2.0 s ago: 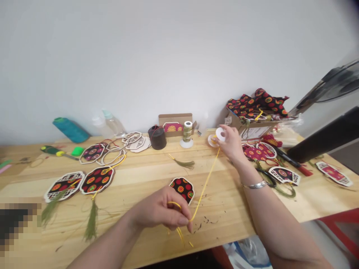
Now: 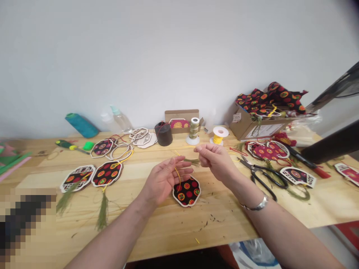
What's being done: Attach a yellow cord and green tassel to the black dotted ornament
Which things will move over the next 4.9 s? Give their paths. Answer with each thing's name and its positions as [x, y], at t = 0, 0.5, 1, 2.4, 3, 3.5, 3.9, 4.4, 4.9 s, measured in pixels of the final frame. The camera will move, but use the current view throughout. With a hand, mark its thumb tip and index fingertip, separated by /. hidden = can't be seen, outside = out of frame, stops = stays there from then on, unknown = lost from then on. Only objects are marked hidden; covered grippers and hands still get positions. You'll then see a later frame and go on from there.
yellow cord: [178, 167] [179, 162] [189, 168] [192, 172] [186, 166] [187, 158] [189, 167] [193, 166] [189, 168]
left hand: [178, 159]/[184, 159] [183, 164]/[185, 163] [187, 169]/[192, 172] [182, 163]/[188, 161] [188, 163]/[191, 162] [191, 158]/[193, 162] [192, 165]/[194, 170] [195, 171]/[197, 173] [194, 169]/[195, 170]
right hand: [197, 147]/[198, 154] [184, 167]/[183, 165] [195, 149]/[197, 153] [198, 165]/[196, 169] [190, 159]/[189, 160] [190, 146]/[193, 149] [188, 153]/[193, 159] [197, 141]/[201, 150] [203, 134]/[203, 144]

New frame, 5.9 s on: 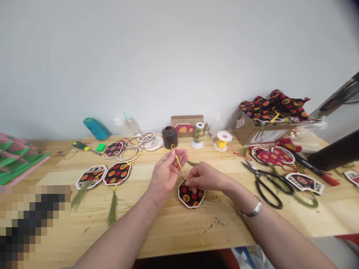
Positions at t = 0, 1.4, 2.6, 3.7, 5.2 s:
yellow cord: [179, 162] [196, 163] [187, 166] [186, 163] [191, 172]
left hand: [175, 152]/[177, 150] [198, 167]/[198, 171] [188, 162]/[191, 161] [186, 157]/[187, 155] [194, 167]/[197, 167]
right hand: [187, 183]/[189, 189] [193, 158]/[197, 163] [207, 140]/[204, 149] [185, 167]/[183, 172] [194, 158]/[199, 166]

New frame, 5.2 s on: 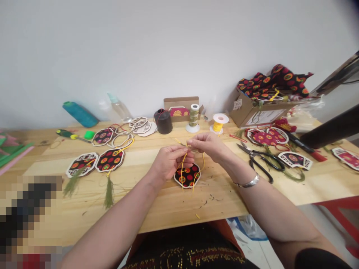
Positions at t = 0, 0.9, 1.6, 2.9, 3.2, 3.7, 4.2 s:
yellow cord: [186, 155] [194, 150] [196, 149] [186, 148] [191, 146] [199, 146] [202, 145]
left hand: [188, 150]/[191, 150] [193, 158]/[195, 159] [196, 158]/[196, 162] [190, 149]/[190, 153] [193, 152]/[193, 157] [196, 163]/[197, 168] [199, 162]/[200, 167]
right hand: [187, 141]/[194, 149] [204, 122]/[207, 129] [205, 122]/[209, 128] [183, 143]/[187, 150] [191, 133]/[196, 140] [203, 122]/[205, 129] [210, 118]/[211, 124]

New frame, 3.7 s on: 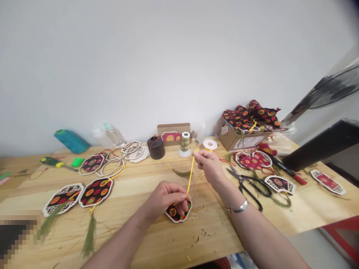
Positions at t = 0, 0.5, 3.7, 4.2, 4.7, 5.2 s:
yellow cord: [191, 176] [194, 175] [168, 177] [170, 175] [170, 178] [173, 182]
left hand: [188, 195]/[189, 201] [191, 194]/[192, 198] [171, 170]/[173, 169] [173, 172]/[173, 168] [166, 168]/[167, 167] [169, 169]/[170, 168]
right hand: [194, 152]/[197, 158] [200, 148]/[201, 153] unknown

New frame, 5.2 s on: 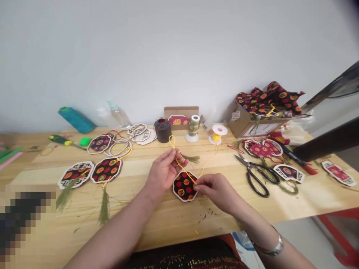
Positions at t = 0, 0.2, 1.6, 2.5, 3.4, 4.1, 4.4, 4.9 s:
yellow cord: [181, 164] [185, 163] [191, 165] [193, 161] [178, 158] [177, 159] [179, 162] [180, 162]
left hand: [177, 151]/[178, 151] [188, 158]/[190, 159] [193, 161]/[196, 164] [195, 163]/[197, 168] [176, 151]/[179, 150] [174, 152]/[176, 150] [174, 152]/[176, 150] [181, 154]/[183, 153]
right hand: [195, 186]/[193, 190] [199, 163]/[195, 162] [192, 154]/[196, 160] [192, 154]/[197, 160] [182, 173]/[180, 174] [193, 181]/[187, 174] [197, 184]/[190, 185] [198, 176]/[193, 174]

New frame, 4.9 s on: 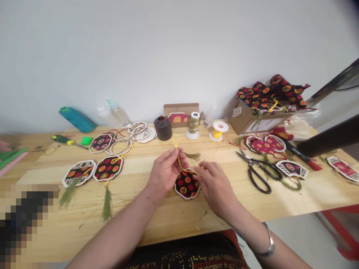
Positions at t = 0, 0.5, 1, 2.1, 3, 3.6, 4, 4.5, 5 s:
yellow cord: [179, 159] [193, 163] [197, 164] [203, 151] [198, 153] [200, 159] [202, 159] [208, 156] [200, 159]
left hand: [180, 151]/[182, 150] [196, 165]/[198, 167] [197, 164]/[202, 170] [195, 161]/[198, 163] [192, 161]/[199, 154] [200, 170]/[200, 173] [200, 172]/[201, 177] [179, 153]/[182, 148] [197, 165]/[202, 161]
right hand: [198, 173]/[193, 170] [191, 159]/[194, 164] [204, 145]/[206, 150] [213, 130]/[214, 136] [194, 154]/[199, 160] [200, 145]/[202, 149] [205, 140]/[207, 144] [202, 163]/[203, 164] [196, 163]/[197, 165]

